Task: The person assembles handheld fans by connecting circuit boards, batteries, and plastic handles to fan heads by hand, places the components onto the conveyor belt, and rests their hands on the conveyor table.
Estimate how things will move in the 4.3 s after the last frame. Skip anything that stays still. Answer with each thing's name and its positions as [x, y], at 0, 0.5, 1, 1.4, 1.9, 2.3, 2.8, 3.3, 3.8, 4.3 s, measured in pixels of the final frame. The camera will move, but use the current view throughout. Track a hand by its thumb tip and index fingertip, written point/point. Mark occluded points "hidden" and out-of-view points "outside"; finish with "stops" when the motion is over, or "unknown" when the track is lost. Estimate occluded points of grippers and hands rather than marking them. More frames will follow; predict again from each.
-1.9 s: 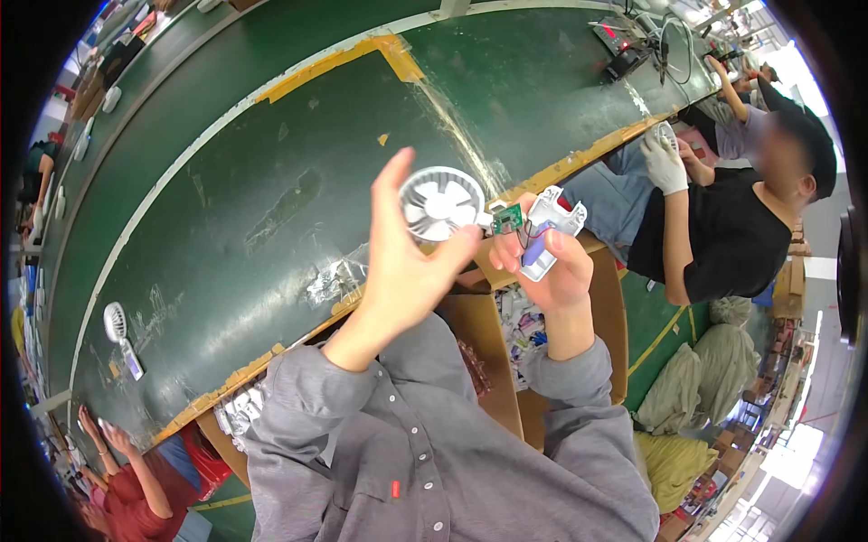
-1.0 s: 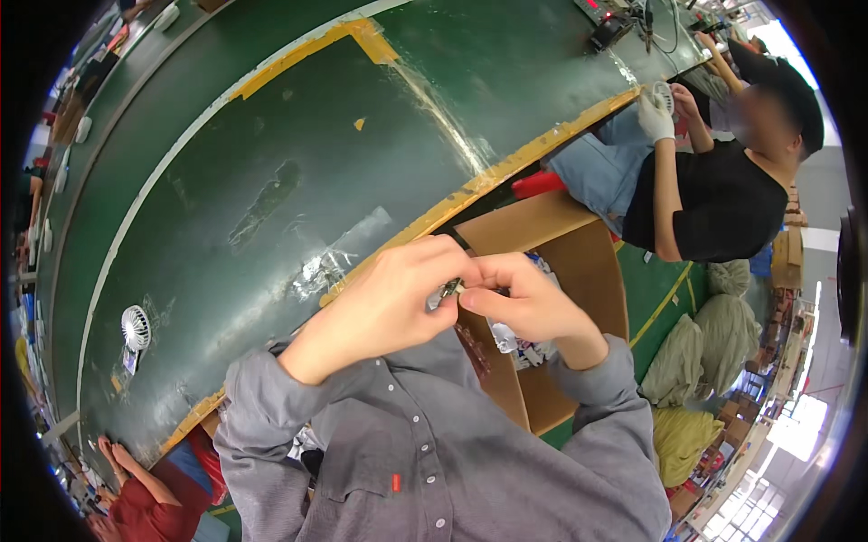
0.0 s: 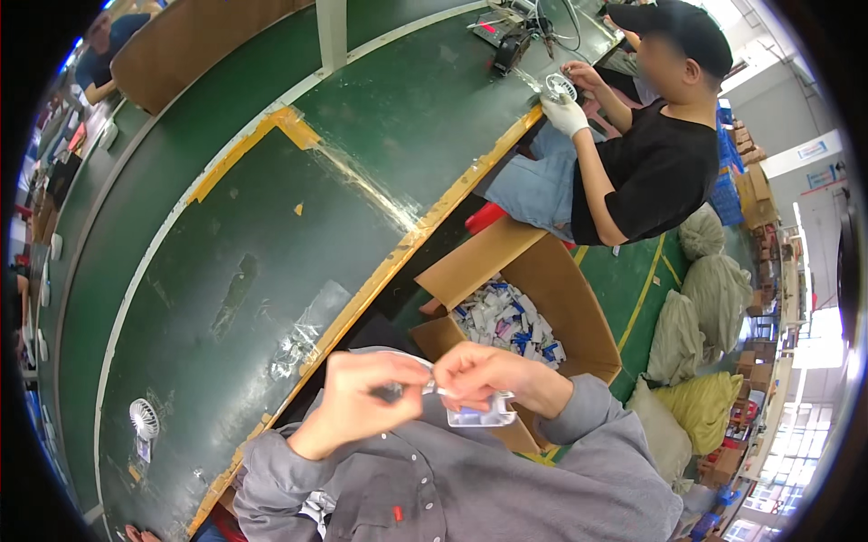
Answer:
white fan head with wired green circuit board: [393, 378] [398, 391] [344, 313] [426, 224] [421, 143] [438, 92] stops
white fan head with wired green circuit board: [144, 417] [144, 417] [144, 417] [144, 417] [130, 365] [151, 284] [256, 311] [380, 319] [348, 396] [354, 408]
white handle shell with purple battery: [144, 449] [144, 449] [144, 449] [155, 410] [187, 339] [238, 260] [335, 339] [375, 400] [412, 416] [425, 428]
left hand: [412, 384]/[421, 372] [420, 351]/[427, 335] [302, 226]/[306, 190] [136, 400]/[109, 405] [129, 364]/[121, 356] [130, 282]/[178, 230] [202, 311]/[262, 266] [333, 366]/[310, 326] [370, 391]/[364, 377] [377, 394]/[373, 392]
right hand: [447, 394]/[458, 402] [506, 343]/[508, 339] [361, 332]/[347, 283] [471, 194]/[420, 187] [419, 151]/[423, 132] [339, 189]/[337, 131] [341, 332]/[333, 332] [349, 353]/[364, 382] [368, 384]/[382, 399] [377, 395]/[386, 402]

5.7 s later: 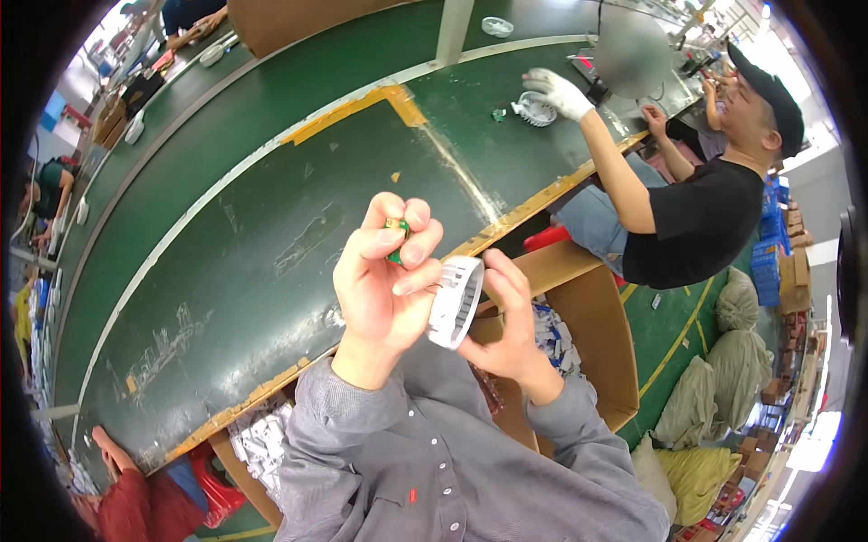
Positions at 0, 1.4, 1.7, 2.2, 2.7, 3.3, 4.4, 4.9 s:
white fan head with wired green circuit board: [456, 301] [558, 124] stops
left hand: [382, 231]/[381, 212] [245, 236]/[227, 227] stops
right hand: [458, 326]/[485, 271] [535, 140]/[559, 119] [453, 154]/[467, 124] [448, 147]/[462, 125] [451, 151]/[464, 133] stops

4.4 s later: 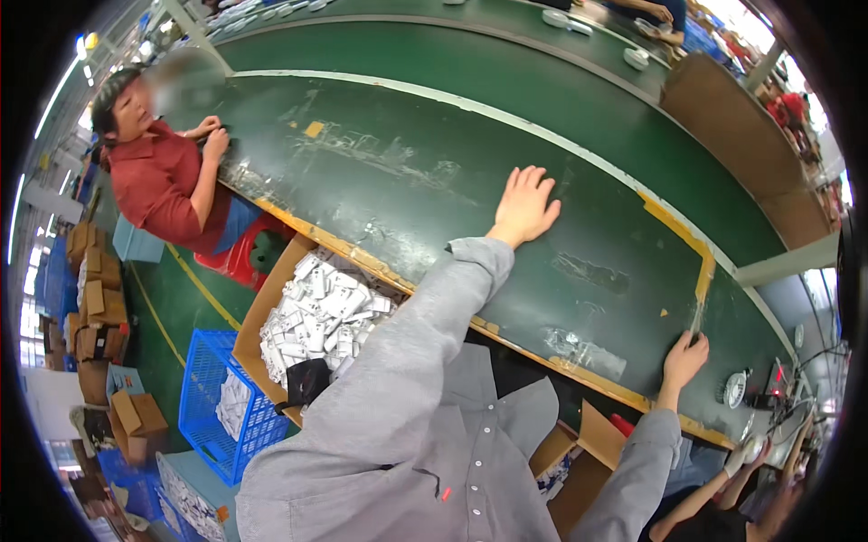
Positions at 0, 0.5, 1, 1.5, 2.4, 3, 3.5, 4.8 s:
left hand: [559, 203]/[553, 179] [556, 203]/[550, 178] [556, 203]/[551, 178] [567, 291]/[589, 246] [631, 197]/[625, 165] [563, 345]/[602, 325] [366, 121]/[327, 111] [413, 92]/[378, 96]
right hand: [691, 333]/[703, 334] [689, 333]/[702, 334] [690, 334]/[703, 335] [688, 334]/[702, 335] [695, 343]/[703, 342] [693, 342]/[703, 339] [693, 344]/[704, 341] [691, 352]/[704, 348]

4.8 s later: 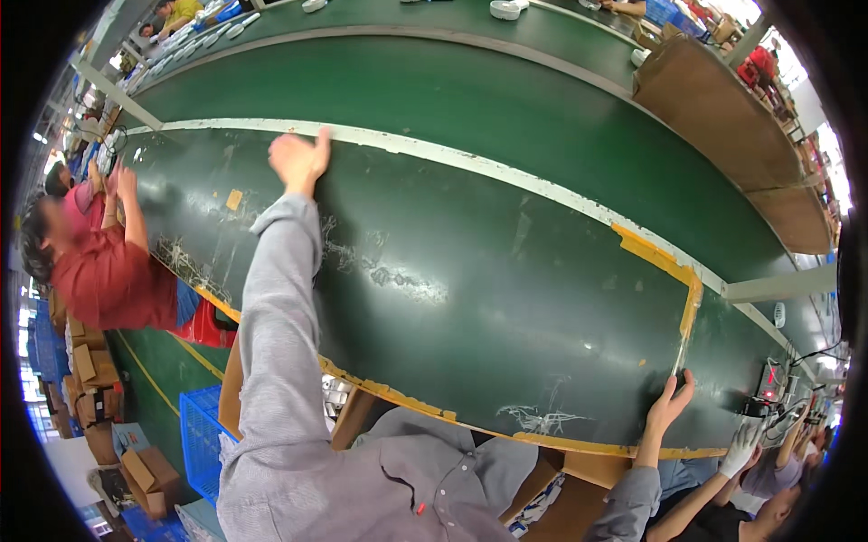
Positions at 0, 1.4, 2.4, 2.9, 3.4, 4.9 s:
left hand: [324, 131]/[289, 143] [446, 190]/[414, 156] unknown
right hand: [673, 375]/[687, 367] [670, 358]/[687, 353] [671, 351]/[690, 347] [673, 355]/[689, 352] [666, 360]/[684, 356] [666, 358]/[685, 353]

